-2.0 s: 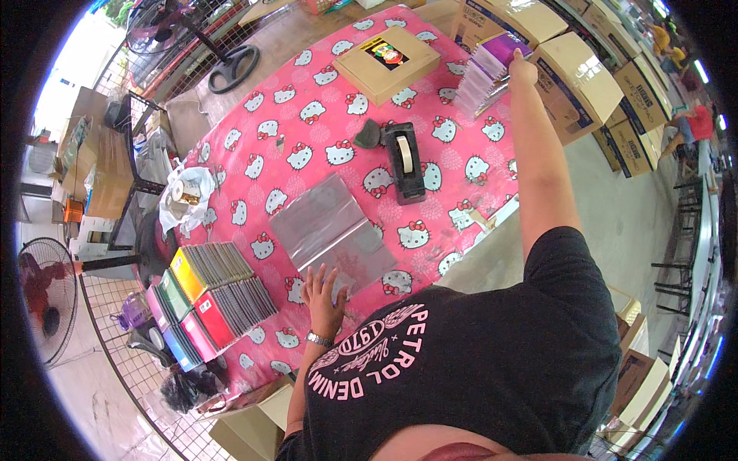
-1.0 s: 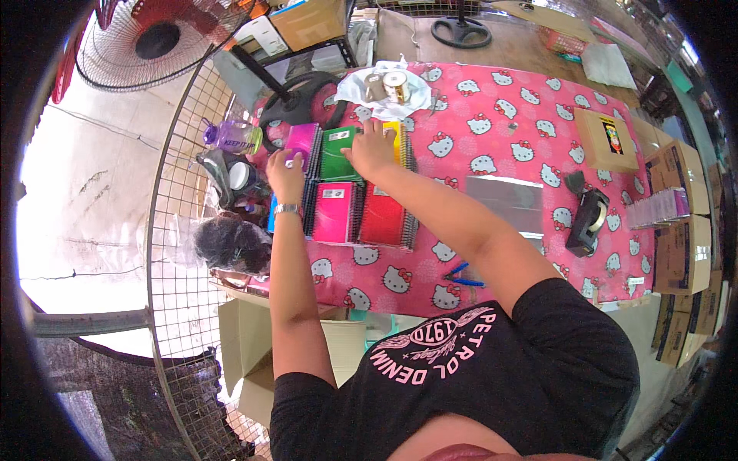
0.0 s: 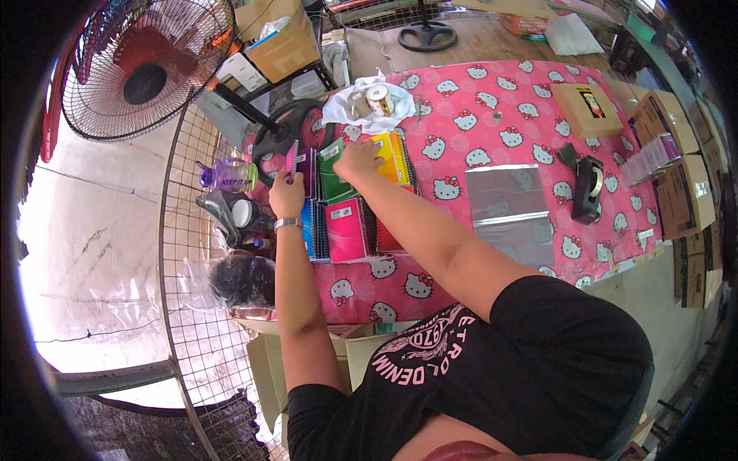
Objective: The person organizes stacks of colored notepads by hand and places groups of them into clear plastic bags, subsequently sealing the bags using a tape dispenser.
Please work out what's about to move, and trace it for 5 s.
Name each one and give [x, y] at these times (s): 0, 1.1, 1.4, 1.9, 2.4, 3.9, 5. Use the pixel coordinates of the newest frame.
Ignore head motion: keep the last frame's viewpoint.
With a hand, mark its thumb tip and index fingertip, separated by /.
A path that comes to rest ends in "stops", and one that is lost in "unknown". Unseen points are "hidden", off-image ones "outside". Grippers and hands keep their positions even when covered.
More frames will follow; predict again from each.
bundle of colored spiral notepads: hidden [359, 252] [380, 280] [379, 283] [378, 290] [419, 282] [514, 235]
left hand: [298, 174]/[285, 172] [333, 255]/[332, 240] [361, 288]/[356, 273] [360, 285]/[358, 274] [350, 297]/[359, 280] [405, 280]/[411, 269] [521, 249]/[511, 219]
right hand: [347, 160]/[360, 147] [359, 216]/[364, 162] [408, 202]/[418, 182] [410, 204]/[419, 177] [348, 228]/[355, 197] [435, 285]/[437, 223] [520, 249]/[529, 219]

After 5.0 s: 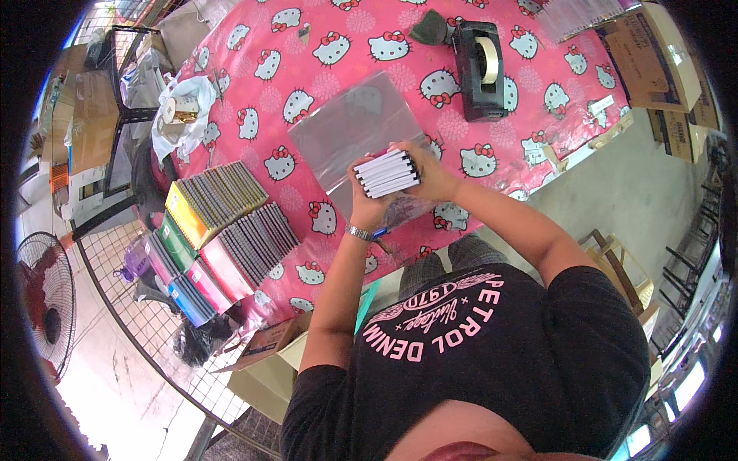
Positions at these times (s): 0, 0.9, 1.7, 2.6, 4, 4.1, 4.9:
bundle of colored spiral notepads: [386, 173] [362, 155] [367, 149] [369, 147] stops
clear plastic wrapping sheet: [363, 144] [363, 144] [363, 144] [370, 157] [372, 152] stops
left hand: [401, 189]/[369, 160] [346, 170]/[336, 157] [353, 159]/[351, 154] [350, 225]/[344, 220] [361, 185]/[351, 170] [400, 193]/[389, 168] [400, 187]/[388, 163]
right hand: [400, 189]/[394, 149] [369, 137]/[393, 139] [380, 137]/[404, 147] [394, 220]/[391, 207] [411, 133]/[409, 124] [408, 130]/[408, 122] [344, 106]/[338, 100]

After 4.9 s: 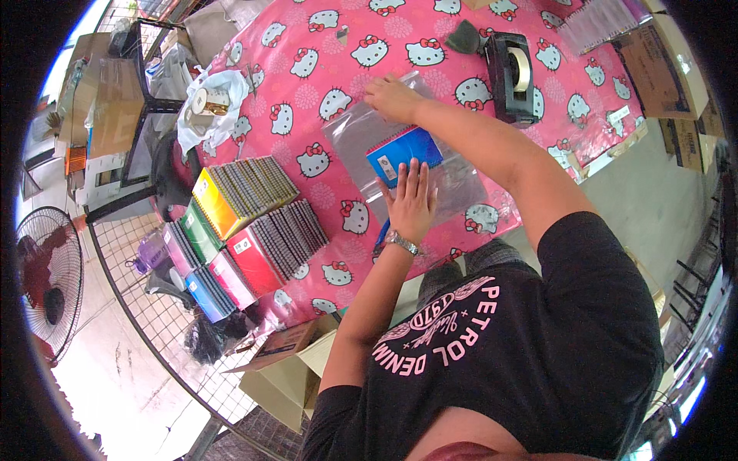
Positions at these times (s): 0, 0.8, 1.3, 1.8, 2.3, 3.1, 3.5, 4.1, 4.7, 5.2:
bundle of colored spiral notepads: [405, 156] [405, 152] [409, 150] [401, 146] [396, 149] [403, 156] [413, 171] [418, 204] [416, 209] [419, 194]
clear plastic wrapping sheet: [404, 153] [407, 153] [410, 151] [406, 146] [399, 148] [403, 156] [413, 172] [419, 200] [418, 204] [420, 191]
left hand: [432, 190]/[422, 166] [391, 170]/[381, 147] [392, 157]/[389, 146] [399, 160]/[394, 141] [402, 176]/[391, 148] [411, 189]/[395, 169] [390, 199]/[386, 175] [401, 203]/[405, 183] [395, 222]/[411, 210] [406, 205]/[399, 197]
right hand: [378, 109]/[372, 103] [402, 166]/[394, 156] [401, 204]/[402, 170] [532, 108]/[539, 106] [508, 141]/[508, 141] [404, 139]/[405, 116] [403, 141]/[416, 155] [431, 201]/[424, 184] [433, 227]/[430, 214] [490, 120]/[491, 116]

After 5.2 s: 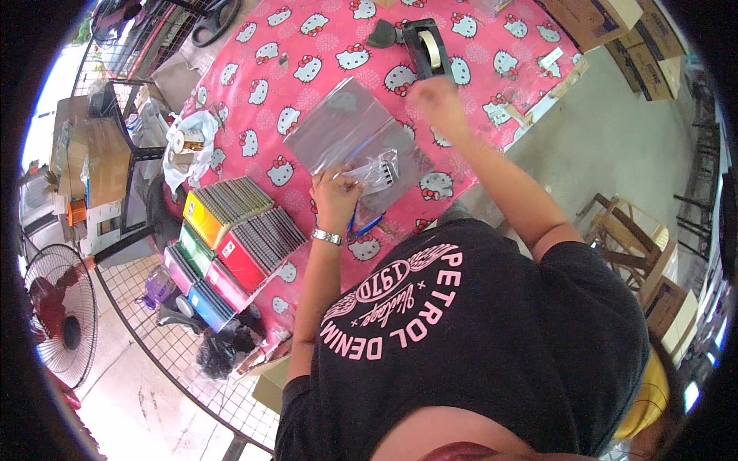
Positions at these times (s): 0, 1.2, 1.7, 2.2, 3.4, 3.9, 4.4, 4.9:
left hand: [361, 188]/[354, 183] [343, 193]/[338, 190] [371, 197]/[349, 175] [324, 188]/[324, 173] [358, 189]/[355, 182] [359, 178]/[351, 169] [356, 174]/[350, 159] [353, 174]/[354, 157]
right hand: [412, 95]/[416, 92] [365, 196]/[349, 168] [396, 185]/[377, 147] [395, 149]/[382, 133] [377, 179]/[377, 171] [451, 84]/[450, 87] [410, 115]/[409, 115] [379, 157]/[377, 141]

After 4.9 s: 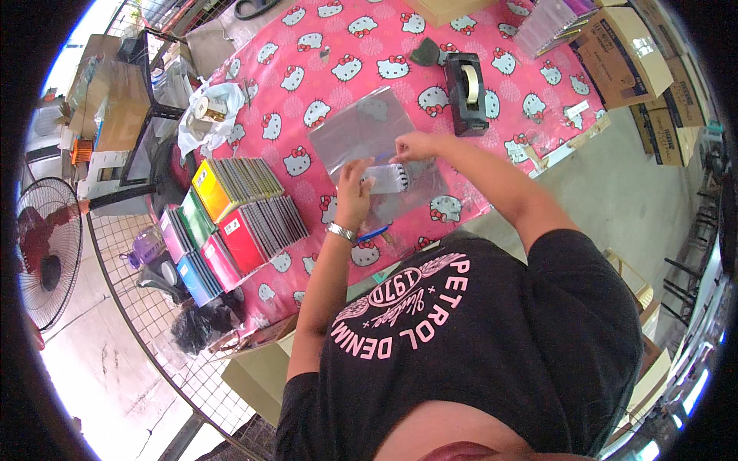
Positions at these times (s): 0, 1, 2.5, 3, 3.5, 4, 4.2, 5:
bundle of colored spiral notepads: [384, 179] outside outside stops
bundle of colored spiral notepads: hidden hidden hidden [219, 179] [218, 274] [262, 301] [270, 303] [267, 309]
clear plastic wrapping sheet: [384, 179] outside hidden hidden hidden hidden hidden hidden
left hand: [371, 180]/[376, 163] [353, 205]/[354, 198] [185, 229]/[176, 230] [170, 234]/[164, 231] [212, 287]/[212, 273] [253, 319]/[251, 298] [260, 311]/[266, 295] [251, 336]/[254, 306]
right hand: [397, 168]/[398, 153] outside/[585, 8] [206, 216]/[207, 193] [225, 184]/[232, 157] [202, 250]/[194, 209] [225, 272]/[217, 247] [214, 285]/[208, 267] [228, 303]/[214, 286]

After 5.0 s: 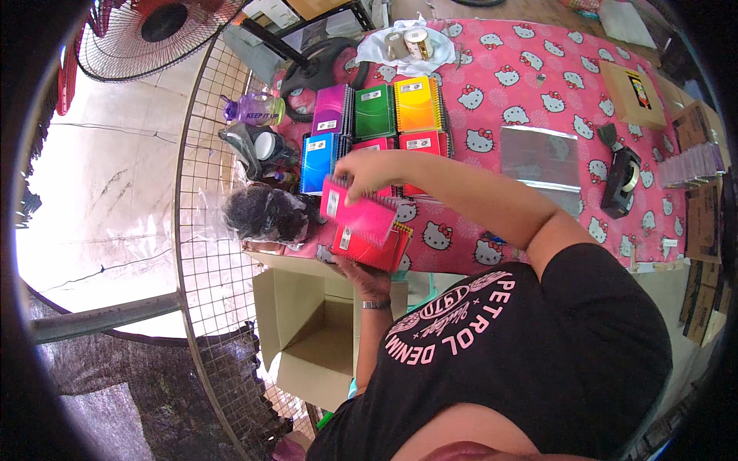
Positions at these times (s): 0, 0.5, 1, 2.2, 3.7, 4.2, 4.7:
bundle of colored spiral notepads: [371, 242] [406, 256] [526, 197] [536, 194] [548, 180] stops
clear plastic wrapping sheet: [541, 176] [541, 176] [541, 176] [541, 176] [531, 188] [544, 181] [544, 180]
left hand: [337, 256]/[353, 231] [373, 252]/[392, 239] [526, 207]/[516, 183] [527, 212]/[526, 181] [473, 230]/[466, 225] [508, 204]/[511, 198] [544, 218]/[547, 194]
right hand: [353, 206]/[342, 182] [342, 224]/[332, 221] [538, 214]/[541, 173] [547, 207]/[552, 171] [518, 232]/[520, 229] [546, 217]/[548, 208] [565, 182]/[566, 172]

